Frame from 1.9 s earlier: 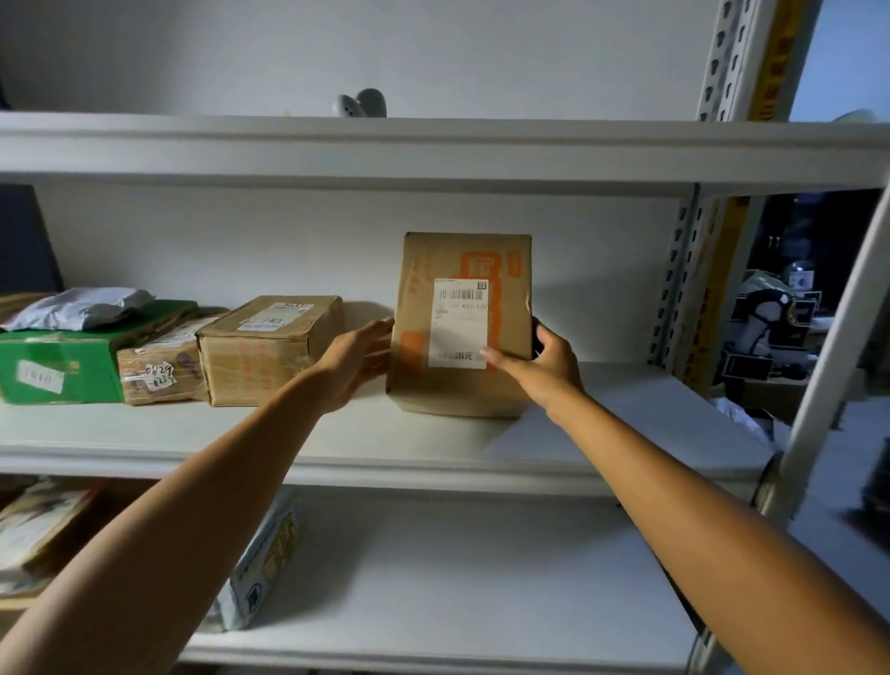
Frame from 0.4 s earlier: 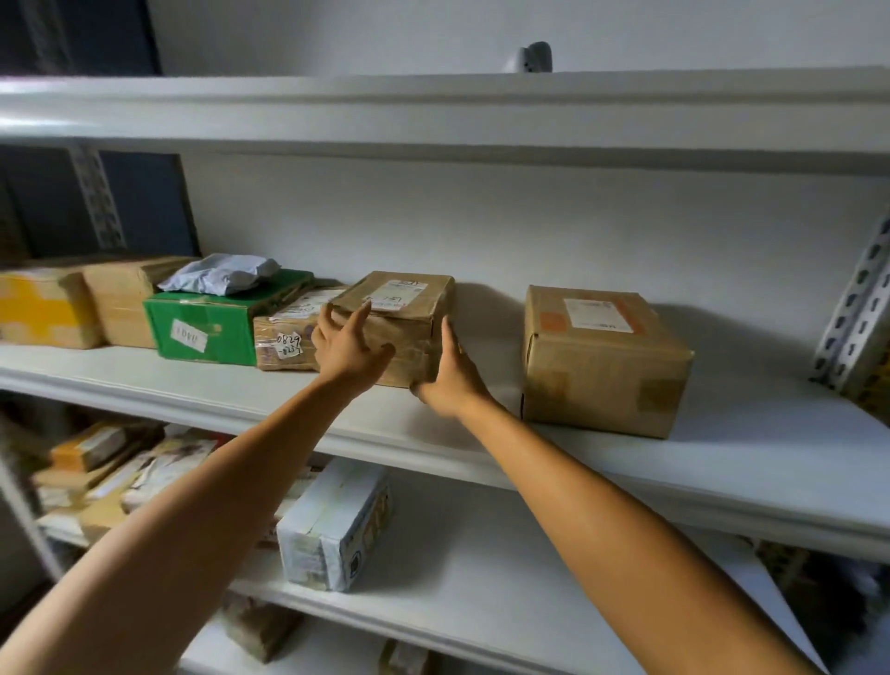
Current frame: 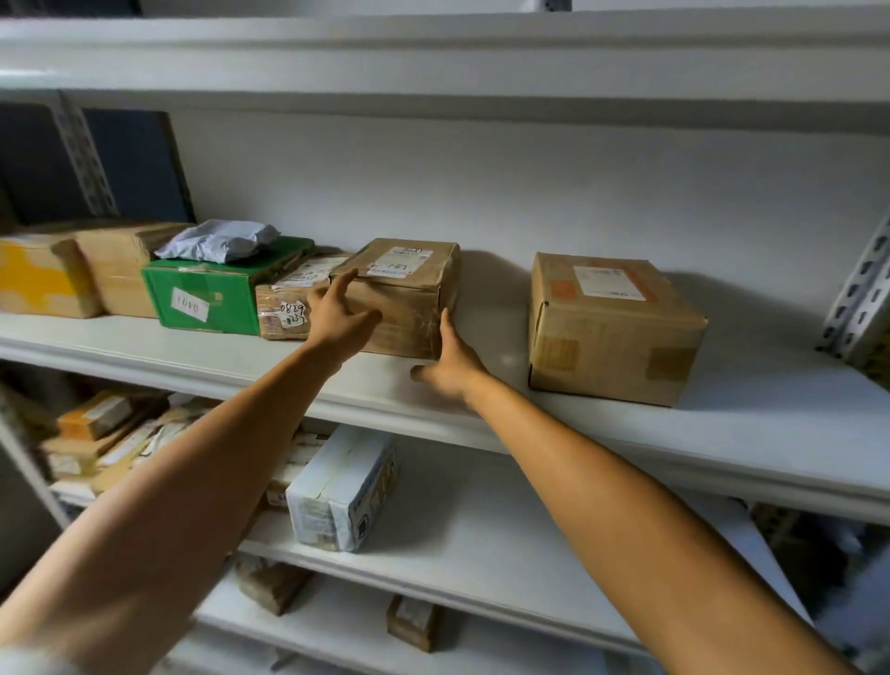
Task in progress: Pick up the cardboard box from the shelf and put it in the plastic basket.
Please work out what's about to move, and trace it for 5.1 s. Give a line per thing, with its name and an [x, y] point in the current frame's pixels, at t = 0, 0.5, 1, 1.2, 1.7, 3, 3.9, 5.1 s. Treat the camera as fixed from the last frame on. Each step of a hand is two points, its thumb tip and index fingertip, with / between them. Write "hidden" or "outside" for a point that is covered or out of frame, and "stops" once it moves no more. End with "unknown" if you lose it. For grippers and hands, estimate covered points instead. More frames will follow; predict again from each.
cardboard box labelled 8685: [399, 295] [410, 313] [418, 338] [417, 337] [399, 319] [377, 267] [404, 256] [385, 381]
left hand: [375, 317]/[359, 269] [355, 283]/[359, 316] [361, 298]/[357, 311] [361, 305]/[367, 323] [339, 355]/[349, 339] [331, 286]/[332, 245] [352, 319]/[342, 235] [294, 276]/[339, 326]
right hand: [408, 370]/[449, 303] [423, 328]/[450, 326] [468, 299]/[476, 344] [473, 311]/[464, 321] [445, 314]/[461, 280] [443, 291]/[461, 257] [442, 282]/[461, 268] [431, 237]/[422, 269]

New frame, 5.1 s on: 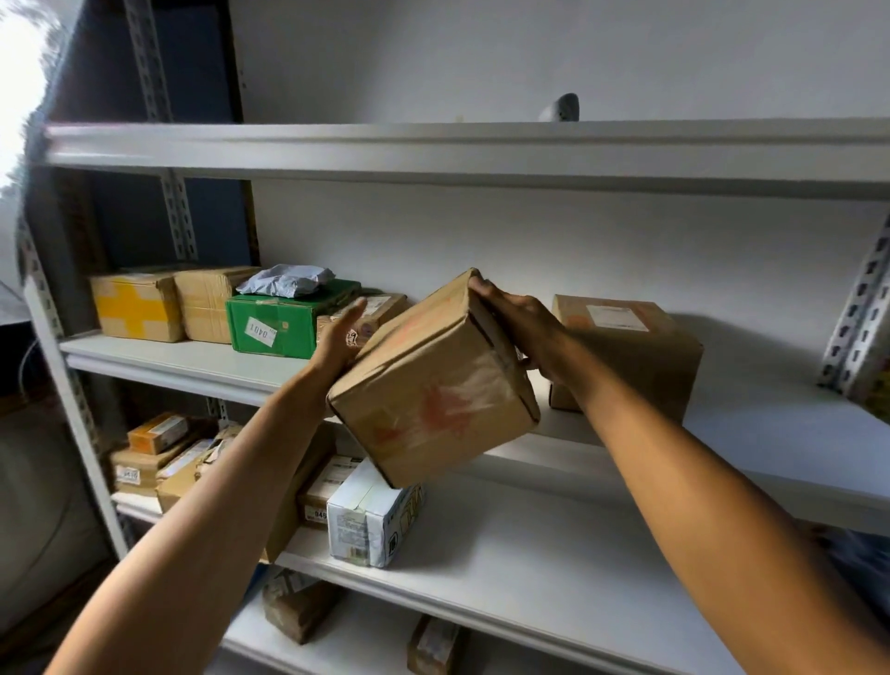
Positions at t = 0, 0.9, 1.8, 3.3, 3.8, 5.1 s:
cardboard box labelled 8685: [435, 383] [432, 347] [282, 482] hidden hidden hidden
left hand: [368, 301]/[396, 343] [377, 332]/[385, 328] [132, 481]/[160, 487] unknown
right hand: [475, 273]/[465, 299] [516, 330]/[514, 348] [323, 382]/[300, 372] unknown

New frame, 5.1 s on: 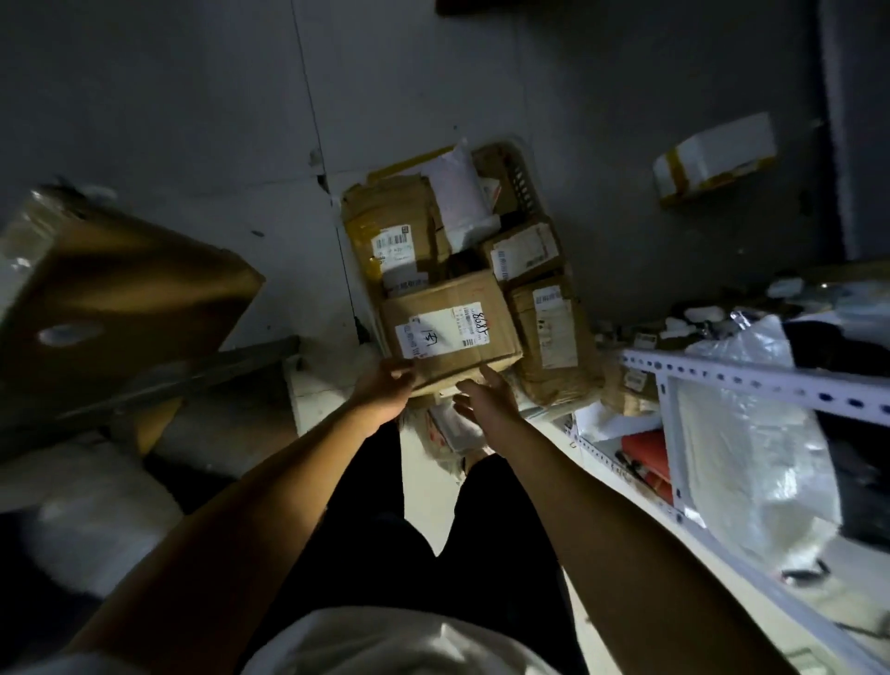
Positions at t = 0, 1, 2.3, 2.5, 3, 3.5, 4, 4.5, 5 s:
left hand: [421, 364]/[424, 364] outside unknown
right hand: [456, 387]/[471, 364] outside unknown

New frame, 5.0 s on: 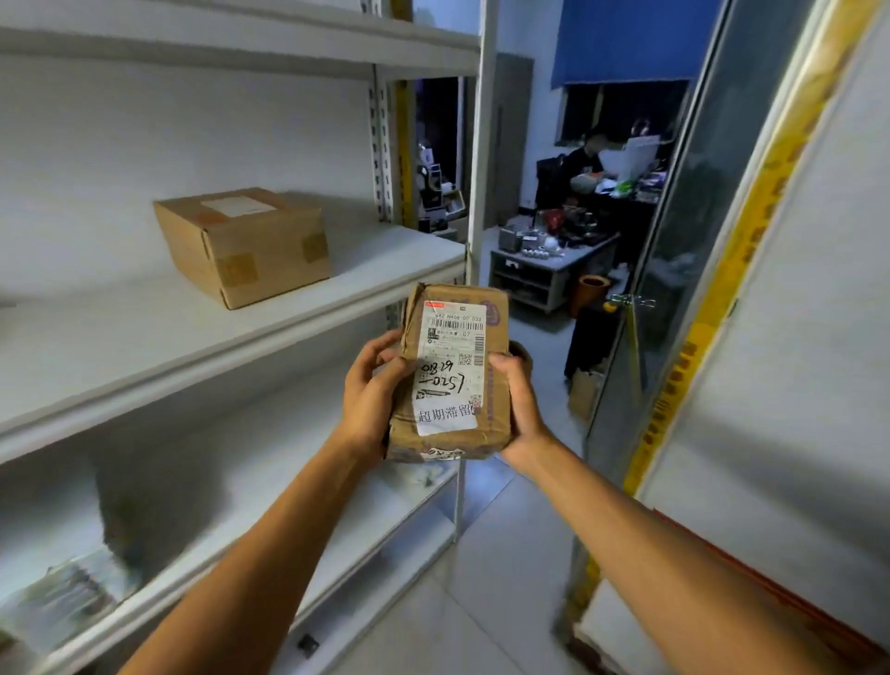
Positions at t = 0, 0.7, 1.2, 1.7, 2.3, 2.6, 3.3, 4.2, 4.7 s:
small taped cardboard box: [451, 372] [819, 447] outside outside outside outside outside outside outside
left hand: [421, 367]/[409, 342] [801, 418]/[774, 394] outside outside unknown
right hand: [472, 353]/[477, 355] [849, 438]/[858, 450] outside outside unknown

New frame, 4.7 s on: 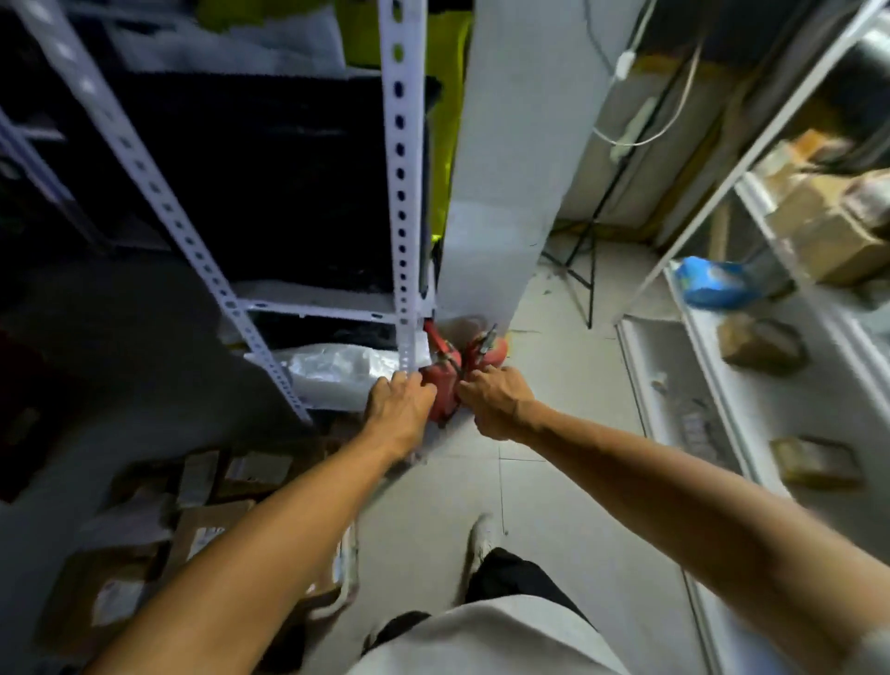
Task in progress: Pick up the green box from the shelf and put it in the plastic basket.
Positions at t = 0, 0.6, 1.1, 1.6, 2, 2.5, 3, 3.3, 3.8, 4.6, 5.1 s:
left hand: [415, 413]/[424, 395] [696, 248]/[710, 250] [870, 155]/outside outside outside outside outside outside outside outside outside
right hand: [478, 404]/[460, 388] [759, 300]/[747, 283] outside outside outside outside outside outside outside outside outside

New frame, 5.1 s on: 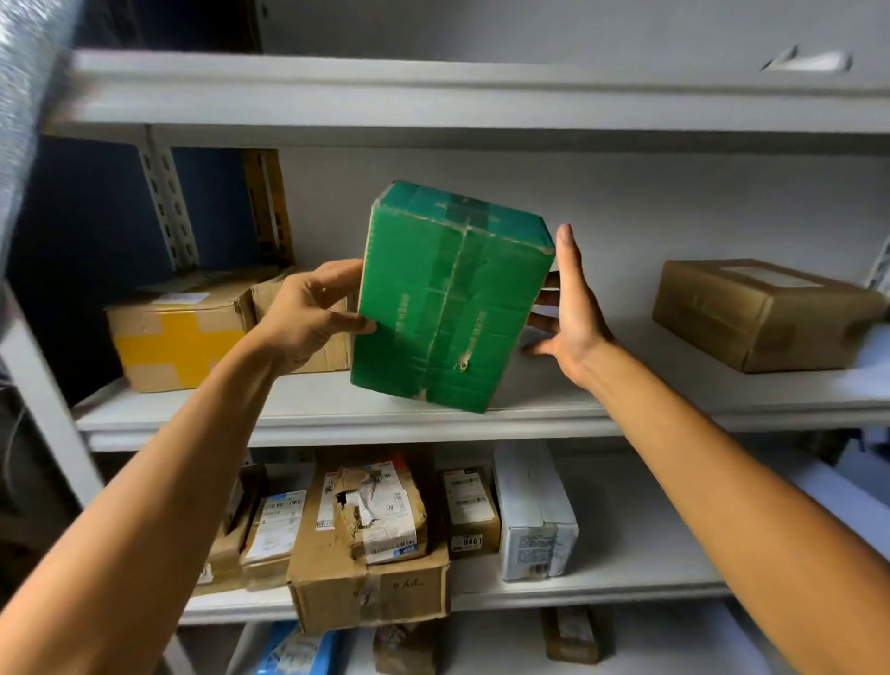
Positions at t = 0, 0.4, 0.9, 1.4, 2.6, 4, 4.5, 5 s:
green cardboard box: [449, 296] [430, 287] [420, 305] [413, 296] [451, 305] [470, 328] stops
plain creased cardboard box: [306, 327] [306, 327] [306, 327] [306, 327] [306, 327] [303, 299] [296, 317] [261, 350]
left hand: [362, 331]/[380, 271] [299, 226]/[361, 295] [342, 321]/[335, 276] [349, 308]/[351, 262] [385, 250]/[386, 221] [344, 329]/[298, 318] [291, 329]/[249, 289] [190, 327]/[257, 364]
right hand: [569, 224]/[513, 262] [505, 250]/[508, 233] [487, 260]/[501, 264] [486, 242]/[483, 263] [517, 285]/[490, 310] [352, 371]/[352, 348] [314, 340]/[351, 329] [303, 371]/[318, 304]

